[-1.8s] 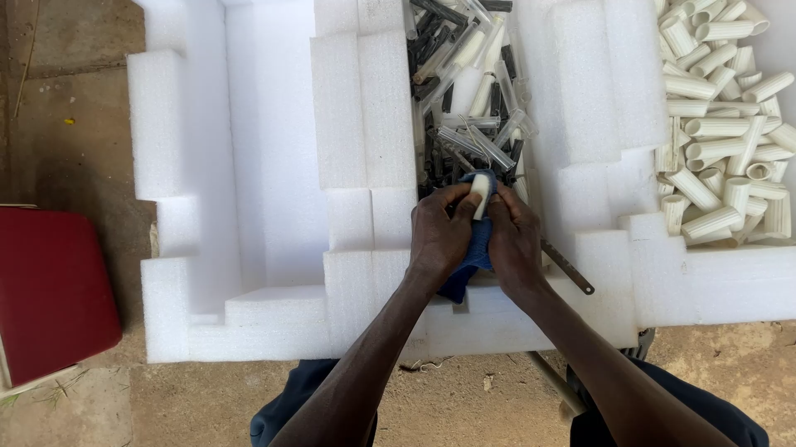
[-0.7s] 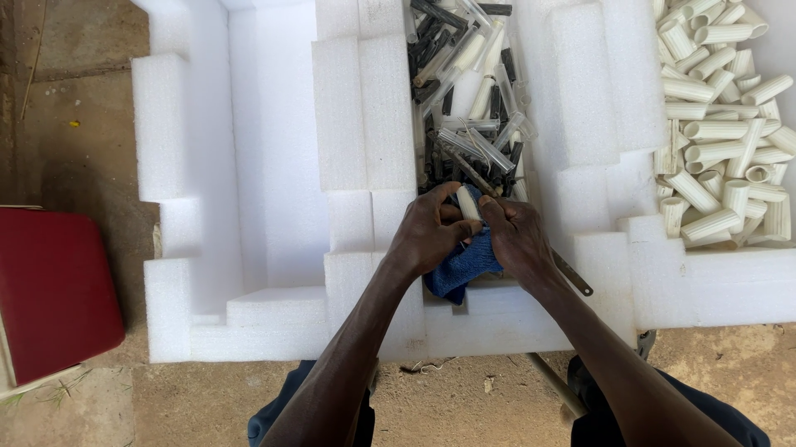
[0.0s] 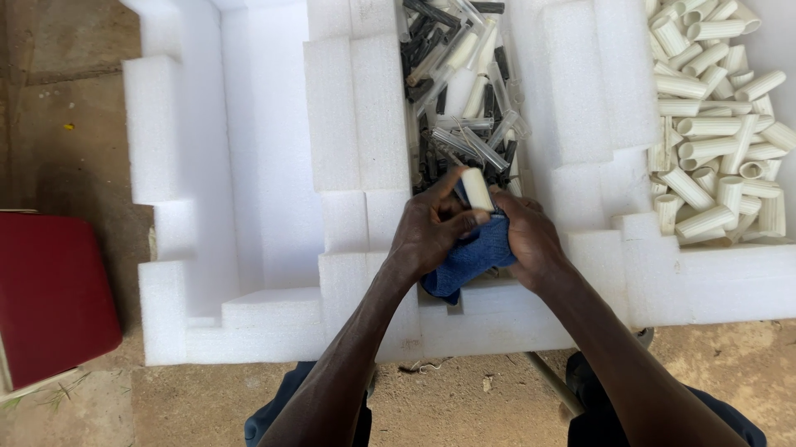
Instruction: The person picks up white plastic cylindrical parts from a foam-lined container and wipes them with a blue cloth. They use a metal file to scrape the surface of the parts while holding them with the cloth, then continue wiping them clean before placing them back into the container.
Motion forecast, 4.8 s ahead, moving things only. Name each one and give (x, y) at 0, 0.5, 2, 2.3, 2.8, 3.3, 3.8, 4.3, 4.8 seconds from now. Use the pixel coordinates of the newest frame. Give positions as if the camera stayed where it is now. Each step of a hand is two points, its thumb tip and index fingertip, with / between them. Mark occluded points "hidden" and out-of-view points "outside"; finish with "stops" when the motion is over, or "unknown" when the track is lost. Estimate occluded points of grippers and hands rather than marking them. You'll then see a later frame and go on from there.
white ribbed plastic tube: (476, 190) (473, 187) (451, 201) (431, 201) (403, 187) (369, 171) (348, 166) (326, 160) (331, 165)
blue cloth: (470, 252) (469, 248) (456, 250) (442, 243) (444, 243) (433, 234) (429, 229) (427, 229) (431, 239)
metal hacksaw blade: (514, 222) (514, 222) (514, 222) (514, 222) (514, 222) (487, 232) (493, 212) (486, 211) (481, 233)
left hand: (488, 216)/(465, 169) (469, 190)/(457, 178) (448, 193)/(455, 186) (434, 190)/(440, 184) (442, 179)/(437, 178) (401, 159)/(394, 155) (364, 148)/(360, 141) (350, 147)/(342, 143) (343, 140)/(346, 132)
right hand: (490, 184)/(496, 212) (490, 182)/(477, 200) (483, 202)/(498, 164) (443, 235)/(458, 193) (467, 213)/(468, 186) (489, 235)/(475, 209) (494, 215)/(484, 214) (512, 220)/(499, 212) (491, 231)/(478, 238)

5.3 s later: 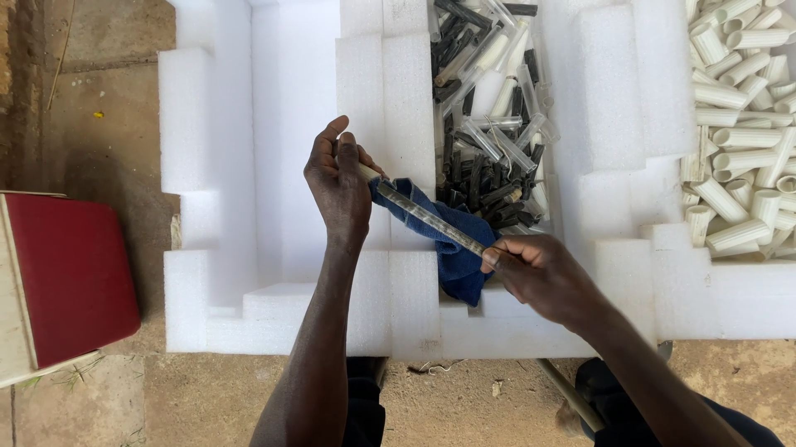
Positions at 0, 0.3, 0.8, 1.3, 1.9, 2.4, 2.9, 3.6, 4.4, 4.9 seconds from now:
white ribbed plastic tube: (363, 171) (378, 181) (367, 193) (380, 198) (381, 197) (383, 179) (391, 175) (386, 189) (400, 192) (393, 204)
metal hacksaw blade: (488, 253) (487, 249) (459, 262) (453, 259) (465, 258) (455, 255) (459, 252) (449, 263) (463, 254) (452, 297)
left hand: (347, 142)/(349, 121) (369, 149)/(359, 130) (341, 125)/(361, 118) (343, 124)/(380, 137) (324, 144)/(369, 146) (316, 131)/(380, 124) (352, 139)/(380, 140) (334, 131)/(375, 131) (393, 139)/(409, 131) (380, 128)/(410, 119)
right hand: (491, 257)/(490, 282) (482, 247)/(475, 245) (461, 267)/(464, 291) (457, 263)/(459, 293) (459, 248)/(459, 267) (458, 255)/(449, 277) (462, 252)/(454, 279) (452, 264)/(443, 289) (463, 256)/(461, 273) (446, 281)/(439, 300)

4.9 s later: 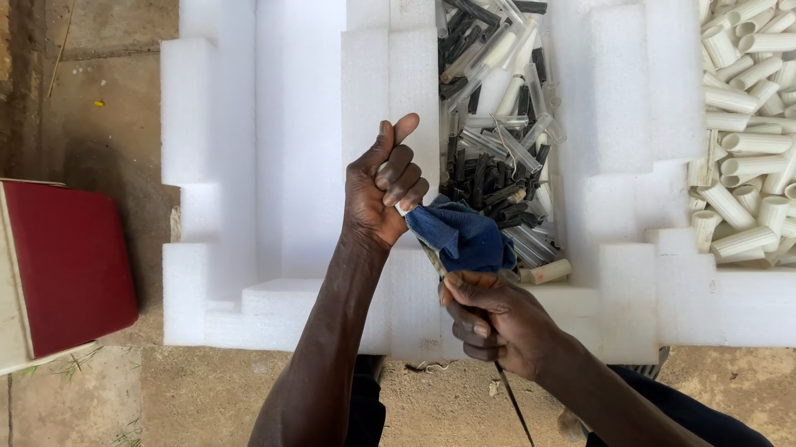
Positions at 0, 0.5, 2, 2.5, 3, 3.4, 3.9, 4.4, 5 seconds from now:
white ribbed plastic tube: (398, 202) (395, 198) (394, 202) (389, 202) (353, 182) (402, 168) (483, 206) (613, 160) hidden
blue cloth: (464, 237) (464, 236) (461, 233) (461, 234) (447, 226) (461, 243) stops
metal hacksaw blade: (455, 298) (454, 258) (459, 272) (450, 258) (485, 234) (509, 246) (503, 234) stops
left hand: (387, 125)/(417, 116) (373, 138)/(389, 140) (379, 121)/(411, 122) (358, 139)/(385, 139) (311, 127)/(342, 128) (393, 147)/(399, 124) (475, 171)/(484, 166) (466, 169)/(476, 165) (454, 174)/(463, 170)
right hand: (449, 281)/(442, 300) (456, 258)/(450, 278) (455, 265)/(443, 283) (450, 260)/(443, 262) (486, 243)/(475, 254) (502, 230)/(491, 220) (473, 230)/(500, 185) (617, 172)/(617, 163) (477, 226)/(498, 197)

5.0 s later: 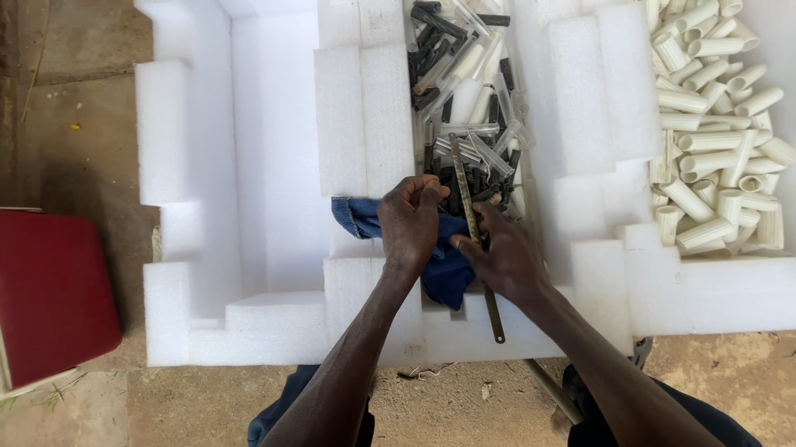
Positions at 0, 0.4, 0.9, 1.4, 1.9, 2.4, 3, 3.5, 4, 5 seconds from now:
metal hacksaw blade: (476, 236) (492, 219) (522, 210) (527, 207) (507, 220) (516, 208) (501, 236) (526, 214) (585, 170) (484, 190)
white ribbed plastic tube: (480, 107) (480, 107) (480, 107) (491, 107) (427, 240) (447, 219) (466, 203) (492, 213) (534, 180) (418, 190)
left hand: (430, 182)/(438, 178) (439, 185)/(445, 178) (470, 120)/(475, 114) (490, 119)/(488, 104) (437, 221)/(444, 199) (447, 200)/(463, 179) (436, 178)/(449, 177) (434, 177)/(452, 180) (428, 175)/(455, 180) (418, 168)/(428, 154)
right hand: (455, 232)/(474, 202) (491, 208)/(486, 200) (513, 201)/(512, 191) (512, 201)/(510, 189) (495, 197)/(492, 192) (508, 197)/(502, 191) (471, 221)/(475, 231) (496, 214)/(502, 206) (543, 192)/(550, 182) (426, 262)/(428, 222)

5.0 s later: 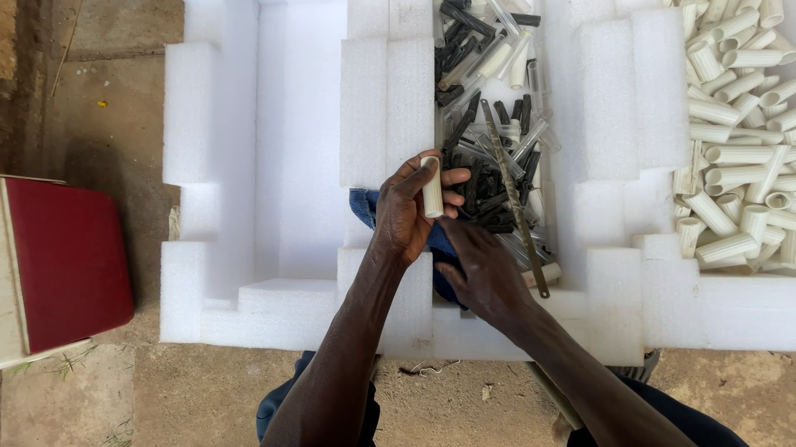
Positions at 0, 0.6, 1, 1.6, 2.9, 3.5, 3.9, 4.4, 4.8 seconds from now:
blue cloth: (433, 248) (502, 228) (468, 212) (471, 226) (460, 242) stops
white ribbed plastic tube: (432, 186) (427, 189) (446, 226) hidden hidden hidden hidden hidden hidden
left hand: (434, 164)/(444, 151) (428, 160)/(442, 155) (475, 191)/(483, 181) (460, 181)/(474, 207) (442, 160)/(481, 163) (435, 163)/(469, 165) stops
right hand: (435, 258)/(440, 219) (524, 213)/(534, 217) (444, 252)/(448, 229) (460, 241)/(455, 218) (449, 248)/(445, 227) (456, 239)/(449, 222) (442, 245)/(435, 223) (447, 252)/(442, 229) (445, 255)/(437, 235)

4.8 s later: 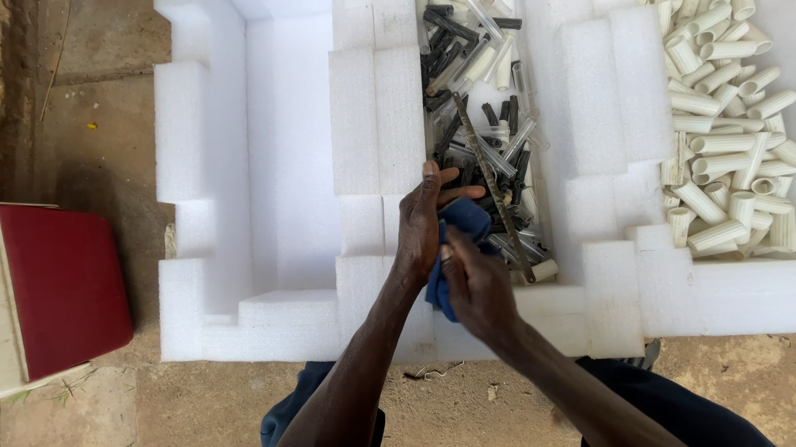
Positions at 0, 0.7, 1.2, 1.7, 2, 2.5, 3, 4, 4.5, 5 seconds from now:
blue cloth: (455, 245) (456, 241) (455, 240) (458, 240) (467, 252) (474, 277) (462, 273) (465, 269) (464, 272) (463, 258)
white ribbed plastic tube: hidden hidden hidden hidden (452, 231) (462, 220) (472, 209) (456, 208) (449, 207) (435, 213)
left hand: (428, 164)/(465, 167) (418, 160)/(458, 166) (418, 161)/(459, 168) (423, 163)/(460, 172) (411, 175)/(457, 182) (495, 193)/(496, 183) (458, 178)/(489, 180) (452, 181)/(455, 184) (472, 189)/(478, 182) (440, 173)/(451, 166)
right hand: (440, 257)/(431, 237) (446, 248)/(441, 226) (450, 242)/(443, 222) (455, 243)/(448, 226) (481, 215)/(479, 199) (489, 218)/(469, 246) (473, 222)/(471, 262) (456, 226)/(447, 237) (451, 250)/(467, 228) (467, 222)/(471, 213)

